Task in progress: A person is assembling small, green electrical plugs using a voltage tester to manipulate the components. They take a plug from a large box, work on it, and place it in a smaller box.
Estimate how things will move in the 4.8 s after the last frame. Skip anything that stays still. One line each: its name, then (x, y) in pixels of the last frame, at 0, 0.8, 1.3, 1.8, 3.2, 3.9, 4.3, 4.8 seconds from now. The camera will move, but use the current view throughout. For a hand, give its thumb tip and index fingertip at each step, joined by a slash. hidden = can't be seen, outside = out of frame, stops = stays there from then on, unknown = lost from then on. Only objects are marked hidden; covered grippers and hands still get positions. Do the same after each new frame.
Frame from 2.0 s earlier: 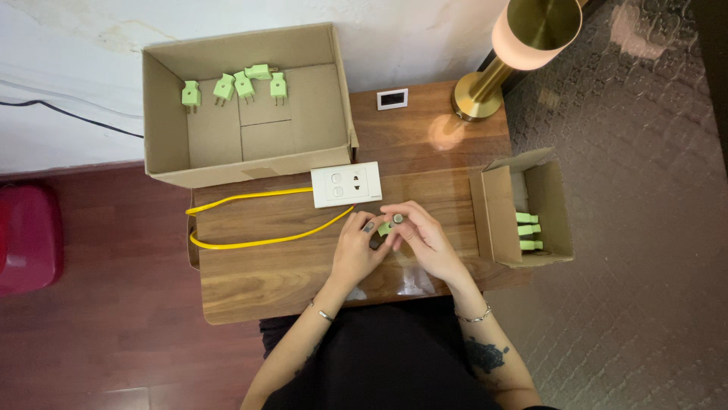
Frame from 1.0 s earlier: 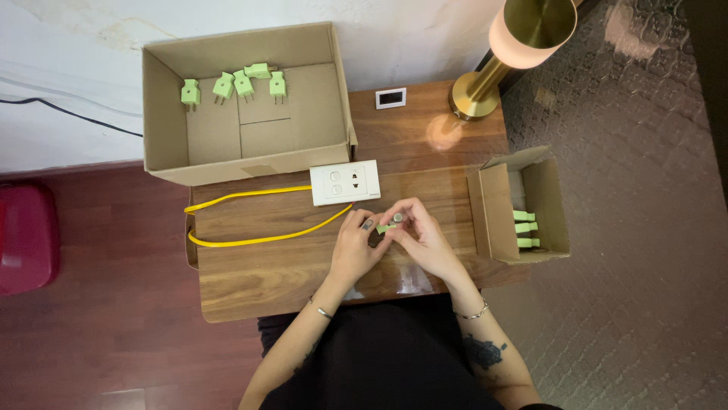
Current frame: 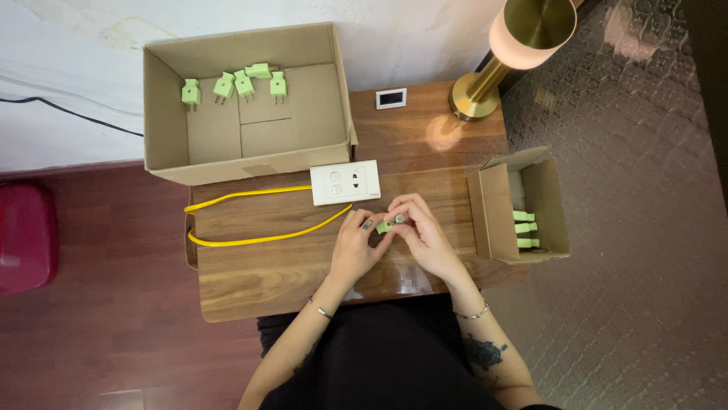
voltage tester screwdriver: (398, 220) (397, 216) (388, 225) (398, 218) (395, 215) (424, 197) (426, 178) (425, 175)
right hand: (392, 223)/(386, 218) (393, 222)/(386, 216) (389, 226)/(381, 208) (388, 232)/(383, 211) (390, 224)/(383, 205) (417, 202)/(422, 191) (431, 195)/(432, 193) (421, 210)/(416, 206)

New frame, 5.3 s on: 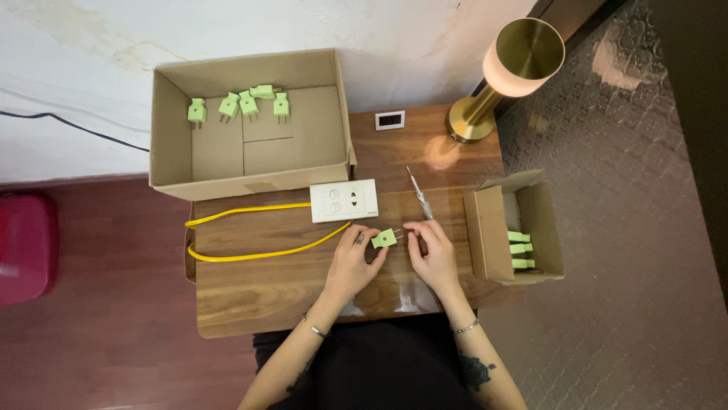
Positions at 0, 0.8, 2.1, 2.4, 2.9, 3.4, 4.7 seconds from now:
green plug cover half: (384, 238) (384, 251) (394, 236) (396, 229) (392, 233) (396, 230) (403, 227)
metal plug prong: (397, 230) (398, 247) hidden (397, 248) stops
metal plug prong: (399, 237) (398, 254) hidden (398, 255) stops
left hand: (384, 249)/(379, 234) (381, 264)/(380, 246) stops
right hand: (411, 234)/(404, 227) (390, 257)/(391, 243) (398, 249)/(400, 229) (404, 238)/(403, 226) (403, 239)/(399, 236) (407, 236)/(404, 232) (406, 243)/(404, 242)

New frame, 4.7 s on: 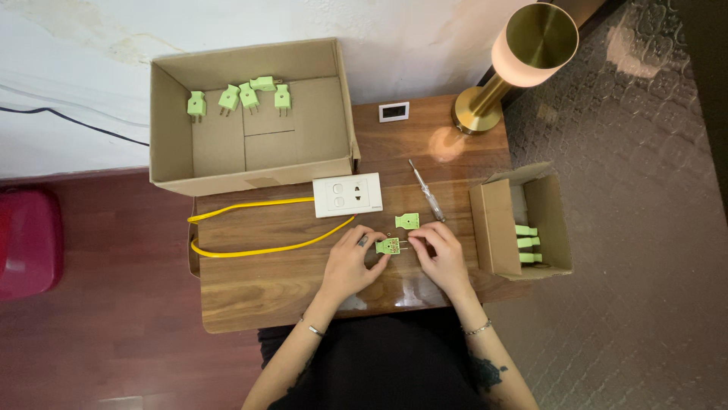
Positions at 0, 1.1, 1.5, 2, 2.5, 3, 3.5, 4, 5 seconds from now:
left hand: (385, 258)/(384, 241) (385, 258)/(384, 241) (385, 259)/(384, 241) (385, 258)/(383, 241) (385, 257)/(383, 240) (385, 258)/(384, 242) (385, 260)/(384, 242) (339, 232)/(341, 225) (367, 253)/(369, 255)
right hand: (411, 238)/(409, 236) (410, 240)/(410, 239) (414, 235)/(414, 234) (404, 248)/(404, 247) (404, 251)/(403, 249) (414, 239)/(411, 237) (409, 242)/(405, 239) (393, 255)/(394, 237) (391, 257)/(392, 240)

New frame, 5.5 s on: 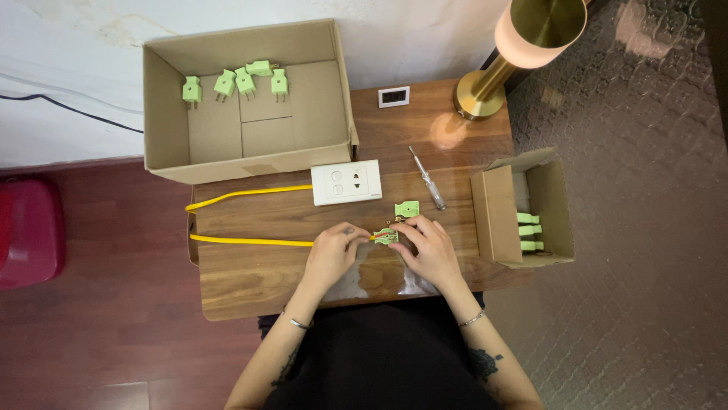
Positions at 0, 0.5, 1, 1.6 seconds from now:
right hand: (390, 244)/(391, 228) (390, 244)/(391, 227) (390, 243)/(390, 227) (415, 226)/(414, 224)

